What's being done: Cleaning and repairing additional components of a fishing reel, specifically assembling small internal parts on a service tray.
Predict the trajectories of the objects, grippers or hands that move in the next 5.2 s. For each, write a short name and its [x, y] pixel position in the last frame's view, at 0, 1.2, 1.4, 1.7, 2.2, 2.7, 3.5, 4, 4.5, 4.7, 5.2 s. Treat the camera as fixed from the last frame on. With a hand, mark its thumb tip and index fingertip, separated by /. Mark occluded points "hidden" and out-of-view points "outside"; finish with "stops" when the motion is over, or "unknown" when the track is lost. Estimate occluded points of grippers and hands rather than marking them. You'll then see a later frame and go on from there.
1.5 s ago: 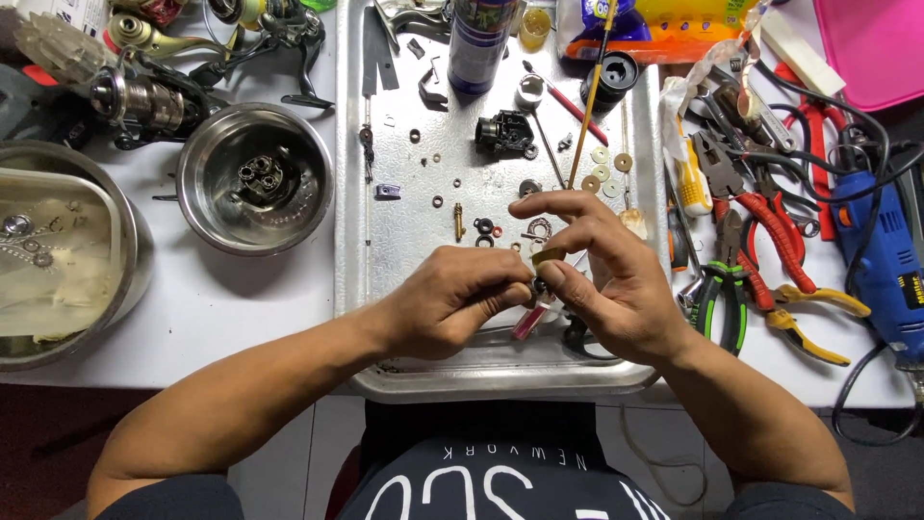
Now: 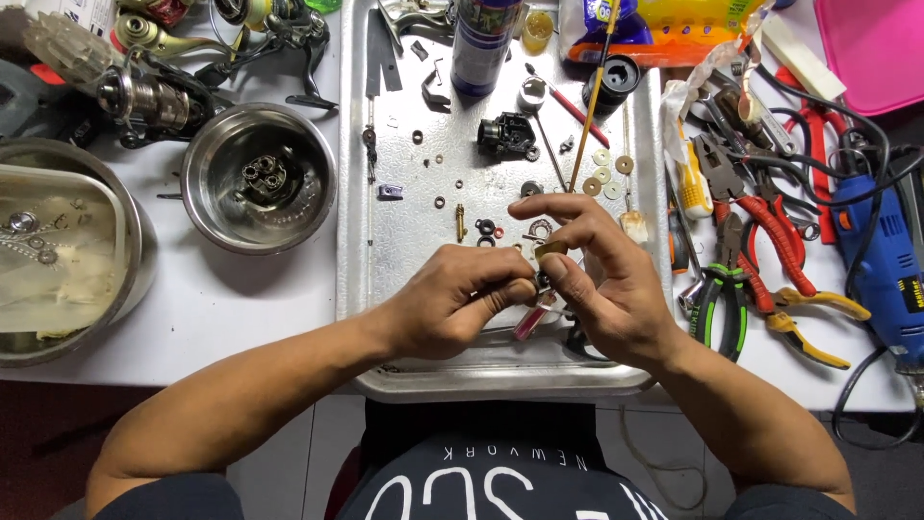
curved metal bail wire with roller and black arm: [550, 296] [549, 315] [550, 312] [551, 312] [525, 355] [490, 357] [474, 356] [472, 356] [469, 355] [465, 354] [460, 346]
small yellow-brown piece of sandpaper: [550, 250] [546, 260] [545, 260] [543, 262] [530, 283] [532, 290] [534, 298] [531, 304] [533, 304] [536, 304] [552, 290]
left hand: [530, 290]/[525, 302] [513, 277]/[532, 297] [514, 278]/[532, 296] [520, 286]/[536, 306] [535, 304]/[532, 339] [536, 300]/[517, 333] [536, 303]/[521, 342] [535, 310]/[514, 345] [535, 310]/[520, 345] [534, 310]/[526, 344] [528, 308]/[535, 340]
right hand: [550, 263]/[546, 265] [548, 274]/[547, 275] [548, 273]/[549, 273] [546, 273]/[548, 276] [536, 293]/[539, 290] [531, 304]/[532, 291] [530, 311]/[531, 295] [524, 318]/[528, 301] [527, 316]/[530, 303] [543, 309]/[545, 294] [560, 294]/[548, 276]

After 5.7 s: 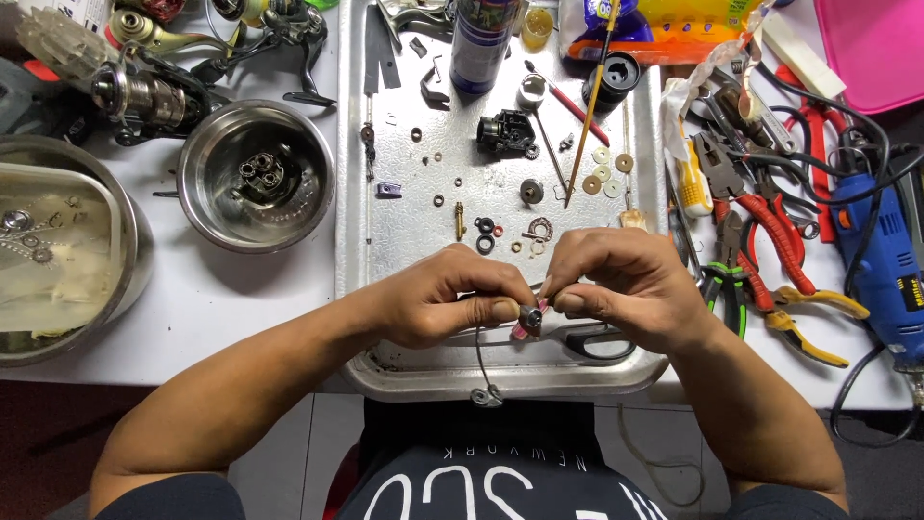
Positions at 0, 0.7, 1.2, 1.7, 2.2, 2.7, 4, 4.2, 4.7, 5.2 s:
curved metal bail wire with roller and black arm: [478, 342] [486, 334] [464, 346] [461, 345] [456, 344] stops
small yellow-brown piece of sandpaper: [547, 296] [547, 298] [536, 312] [537, 311] [538, 311] [537, 310] [538, 294] stops
right hand: [557, 296]/[549, 292] [554, 299]/[553, 292] [534, 308]/[536, 304] [538, 310]/[535, 306] [540, 308]/[537, 304] [539, 308]/[536, 304] [546, 297]/[543, 291] stops

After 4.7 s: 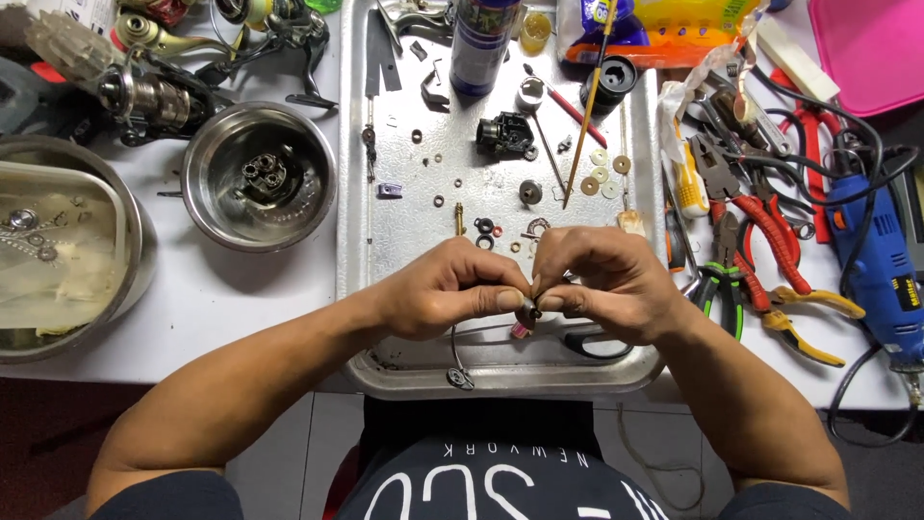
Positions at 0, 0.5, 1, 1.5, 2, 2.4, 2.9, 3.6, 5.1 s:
curved metal bail wire with roller and black arm: [453, 335] [454, 337] [454, 331] [454, 334] [458, 336] [454, 335] [498, 322] [548, 284] [513, 314]
small yellow-brown piece of sandpaper: [534, 296] [536, 295] [545, 291] [534, 294] [535, 300] [536, 296] [569, 247] [563, 262] [541, 290]
left hand: [529, 295]/[544, 316] [527, 295]/[543, 317] [521, 289]/[539, 307] [524, 289]/[543, 310] [531, 292]/[546, 313] [528, 293]/[544, 315] [507, 288]/[529, 297] [518, 275]/[535, 285] [518, 282]/[539, 278]
right hand: [541, 299]/[541, 293] [541, 299]/[539, 293] [551, 294]/[547, 285] [539, 297]/[541, 285] [536, 301]/[537, 291] [539, 296]/[539, 287] [578, 244]/[586, 233] [573, 266]/[578, 254] [541, 297]/[543, 285]

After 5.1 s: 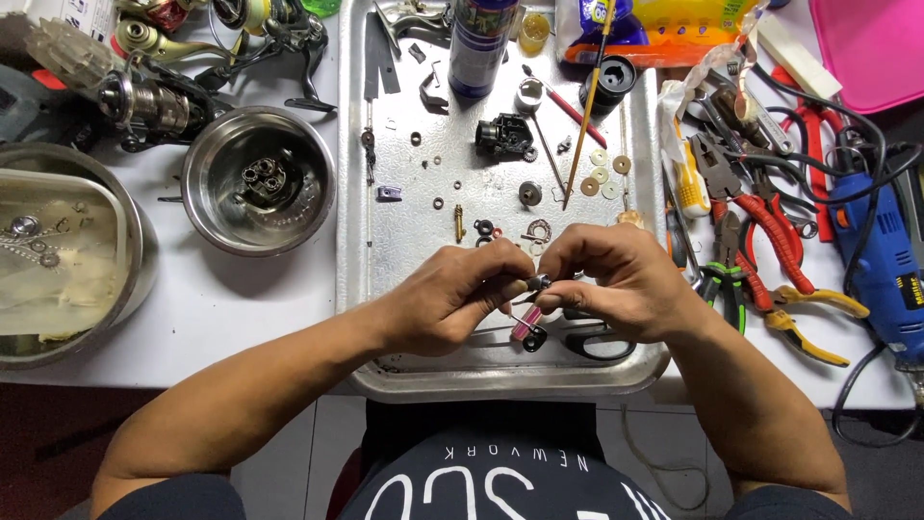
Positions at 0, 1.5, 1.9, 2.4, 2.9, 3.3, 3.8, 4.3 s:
curved metal bail wire with roller and black arm: [513, 315] [527, 295] [535, 245] [547, 250] [565, 291] [559, 275] [545, 231] [557, 231]
small yellow-brown piece of sandpaper: [540, 290] [552, 294] [595, 249] [596, 234] [611, 231] [628, 196] [601, 229] [542, 268]
left hand: [517, 282]/[538, 279] [508, 287]/[525, 286] [508, 283]/[522, 279] [520, 295]/[544, 293] [525, 299]/[537, 304] [502, 248]/[532, 255] [522, 276]/[541, 269] [526, 288]/[541, 271]
right hand: [540, 297]/[542, 285] [554, 294]/[553, 294] [608, 240]/[603, 239] [607, 234]/[605, 226] [621, 226]/[627, 224] [641, 195]/[647, 198] [605, 234]/[606, 227] [544, 278]/[546, 287]

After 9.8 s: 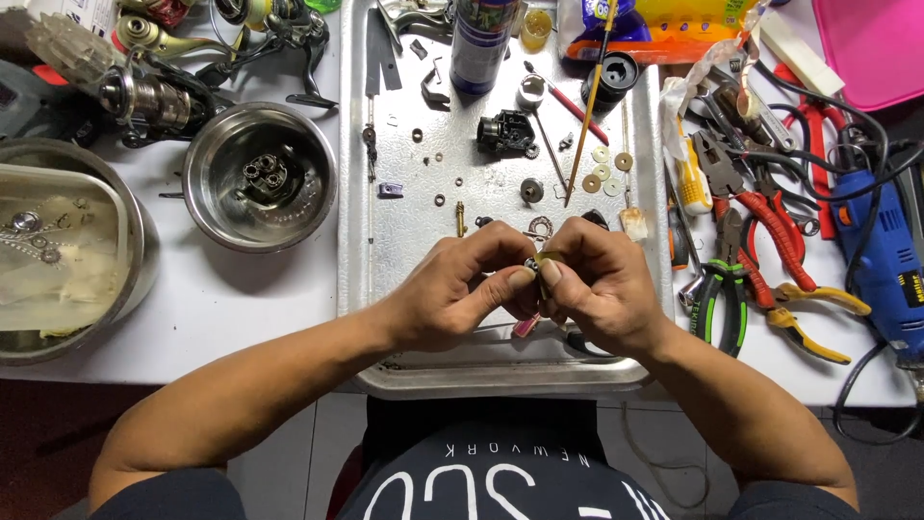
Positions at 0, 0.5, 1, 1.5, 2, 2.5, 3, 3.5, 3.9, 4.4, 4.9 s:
curved metal bail wire with roller and black arm: [531, 264] [534, 268] [532, 268] [531, 269] [531, 268] [531, 268] [530, 263] [529, 261] [526, 256] [529, 260] [551, 234]
left hand: [526, 271]/[543, 268] [529, 275]/[543, 269] [530, 277]/[544, 271] [528, 272]/[543, 269] [526, 275]/[543, 269] [524, 274]/[541, 271] [525, 270]/[541, 268] [524, 268]/[541, 265] [523, 263]/[540, 263] [521, 267]/[538, 264] [506, 244]/[529, 245]

